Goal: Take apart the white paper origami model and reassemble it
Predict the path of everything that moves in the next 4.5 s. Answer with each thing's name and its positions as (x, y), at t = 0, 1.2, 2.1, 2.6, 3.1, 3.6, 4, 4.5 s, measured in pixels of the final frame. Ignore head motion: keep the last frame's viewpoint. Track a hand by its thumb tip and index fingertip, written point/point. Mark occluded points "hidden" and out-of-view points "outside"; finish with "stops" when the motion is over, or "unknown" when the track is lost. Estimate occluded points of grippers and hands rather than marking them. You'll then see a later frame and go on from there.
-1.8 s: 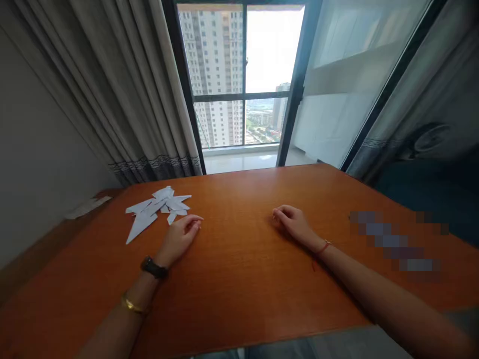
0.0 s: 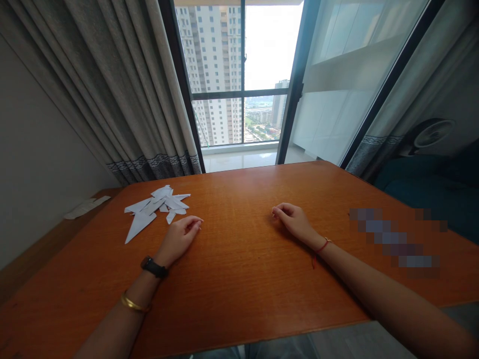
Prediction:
white paper airplane: (140, 224) hidden hidden hidden hidden (212, 222) (205, 226) (216, 223)
white folded paper square: (162, 192) (162, 192) (162, 192) (192, 191) (226, 192) (222, 188) stops
left hand: (201, 223)/(203, 224) (169, 211)/(173, 198) (175, 201)/(170, 193) (202, 207)/(198, 197) (240, 207)/(232, 193) (226, 210)/(221, 200) (213, 224)/(203, 214) (220, 220)/(220, 214)
right hand: (274, 208)/(275, 217) (266, 218)/(266, 221) (206, 229)/(204, 212) (192, 214)/(196, 200) (241, 213)/(240, 194) (248, 216)/(250, 206) (250, 218)/(250, 207) (236, 201)/(232, 194)

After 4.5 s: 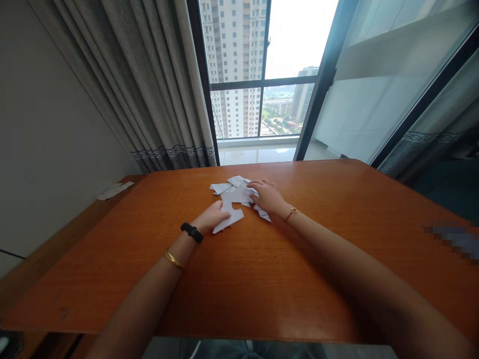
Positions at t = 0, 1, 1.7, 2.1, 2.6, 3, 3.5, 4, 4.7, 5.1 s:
white paper airplane: (231, 216) (243, 230) (251, 226) (249, 237) (246, 237) (251, 238) stops
white paper airplane: hidden hidden (269, 218) (249, 223) (246, 232) (251, 233) stops
white paper airplane: (237, 195) (237, 195) (237, 195) (237, 195) (237, 195) (237, 195) (237, 195) (227, 195) (252, 221) (250, 230)
white paper boat: hidden (269, 201) (269, 201) (269, 201) (269, 201) (270, 199) (272, 197) (279, 201) stops
white folded paper square: (220, 187) (220, 187) (220, 187) (220, 187) (220, 187) (220, 187) (220, 187) (218, 187) (231, 198) (231, 198)
left hand: (234, 213)/(234, 207) (240, 224)/(236, 222) (239, 229)/(239, 231) (237, 237)/(232, 220) (236, 235)/(240, 228) (239, 240)/(243, 230) (240, 240)/(243, 231) (239, 240)/(243, 232) (234, 220)/(241, 217) (240, 238)/(242, 224)
right hand: (251, 196)/(247, 188) (257, 243)/(246, 241) (275, 211)/(274, 202) (265, 228)/(256, 225) (254, 254)/(250, 244) (258, 212)/(256, 207) (275, 200)/(272, 194) (218, 200)/(215, 199) (264, 215)/(261, 216) (264, 216)/(256, 222)

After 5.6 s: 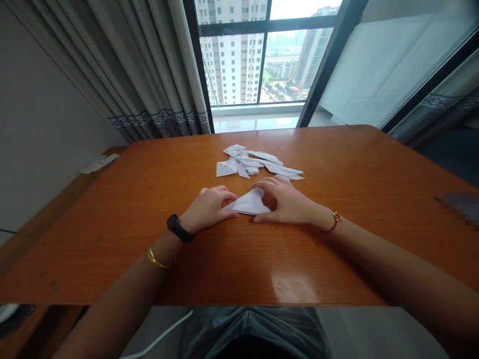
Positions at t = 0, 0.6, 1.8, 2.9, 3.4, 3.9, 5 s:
white paper airplane: (249, 206) (249, 209) (257, 206) (261, 193) (315, 153) (312, 151) (320, 153)
white paper airplane: (249, 204) (249, 207) (257, 204) (261, 192) (315, 152) (312, 150) (320, 152)
white paper airplane: (249, 202) (249, 205) (257, 202) (261, 190) (315, 151) (312, 149) (320, 151)
white paper boat: (284, 171) (284, 171) (284, 171) (284, 171) (284, 171) (284, 171) (253, 183)
left hand: (238, 215)/(239, 203) (238, 213)/(240, 203) (244, 208)/(246, 192) (242, 190)/(241, 182) (240, 191)/(239, 189) (240, 190)/(238, 190) (240, 195)/(242, 187)
right hand: (256, 220)/(251, 189) (257, 226)/(250, 188) (258, 197)/(257, 192) (266, 181)/(266, 179) (318, 151)/(321, 152) (312, 149)/(314, 142) (262, 188)/(258, 187)

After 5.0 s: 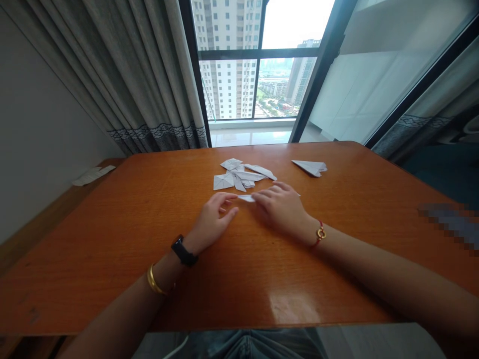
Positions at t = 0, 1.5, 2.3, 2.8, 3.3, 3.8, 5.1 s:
white paper boat: (251, 198) (253, 213) (246, 230) (249, 231) (249, 231) (247, 234) (243, 236)
white paper boat: (249, 177) (255, 194) (245, 226) (249, 229) (249, 229) (247, 232) (243, 234)
white paper boat: (260, 171) (260, 171) (260, 171) (260, 171) (262, 171) (244, 220) (242, 230)
left hand: (238, 209)/(239, 202) (234, 216)/(241, 197) (237, 232)/(246, 216) (236, 238)/(245, 223) (238, 239)/(244, 222) (236, 227)/(238, 218) (240, 234)/(242, 230)
right hand: (259, 203)/(255, 201) (272, 204)/(268, 203) (251, 245)/(248, 224) (267, 232)/(260, 225) (264, 176)/(269, 169) (257, 223)/(251, 226) (250, 238)/(249, 231)

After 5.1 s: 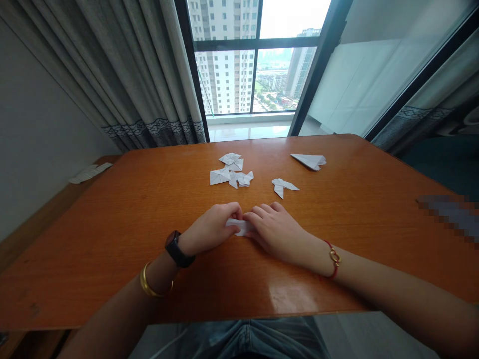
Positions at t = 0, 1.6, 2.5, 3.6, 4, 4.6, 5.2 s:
white paper boat: (241, 229) (327, 187) stops
white paper boat: (241, 227) (327, 187) stops
white paper boat: (239, 223) (327, 186) stops
white paper butterfly: (283, 186) hidden (247, 220) stops
white paper butterfly: (245, 178) (245, 178) (246, 182) (251, 194) (243, 209) (251, 218) (250, 220)
left hand: (238, 227)/(240, 223) (241, 214)/(239, 204) (244, 233)/(254, 219) (238, 196)/(233, 199) (245, 205)/(238, 189) (246, 223)/(249, 217) (248, 230)/(246, 219)

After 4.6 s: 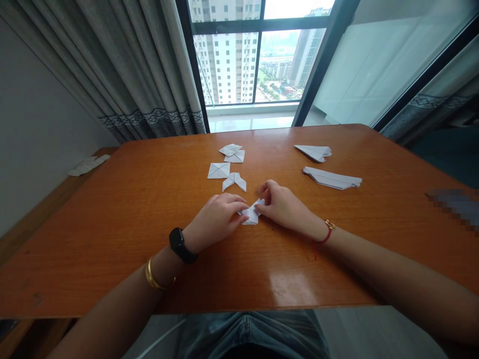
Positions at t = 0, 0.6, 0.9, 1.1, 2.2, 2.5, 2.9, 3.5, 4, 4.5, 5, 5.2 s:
white paper butterfly: (251, 215) (251, 215) (247, 216) (247, 215) (255, 205) (256, 205) (256, 201) (249, 202) (248, 205) (255, 209) (299, 184) (329, 181)
white paper butterfly: (251, 211) (250, 213) (247, 214) (247, 213) (256, 204) (256, 204) (256, 200) (250, 201) (249, 204) (256, 208) (299, 183) (330, 180)
white paper butterfly: (234, 181) (238, 178) (246, 210) (247, 210) (255, 203) (256, 204) (256, 200) (250, 200) (248, 203) (256, 207) (299, 183) (330, 180)
left hand: (246, 216)/(250, 210) (248, 223)/(246, 212) (248, 224)/(238, 203) (248, 228)/(246, 198) (256, 213)/(253, 198) (254, 223)/(253, 197) (257, 223)/(252, 199) (250, 203)/(247, 206) (253, 208)/(255, 210) (259, 214)/(258, 220) (258, 212)/(254, 211) (255, 208)/(252, 210)
right hand: (258, 203)/(260, 193) (241, 179)/(243, 175) (257, 224)/(254, 226) (256, 227)/(255, 227) (261, 200)/(259, 205) (259, 198)/(256, 200) (253, 202)/(255, 203) (259, 206)/(252, 208) (259, 208)/(249, 198) (260, 211)/(260, 211) (304, 185)/(307, 192) (334, 173)/(338, 186)

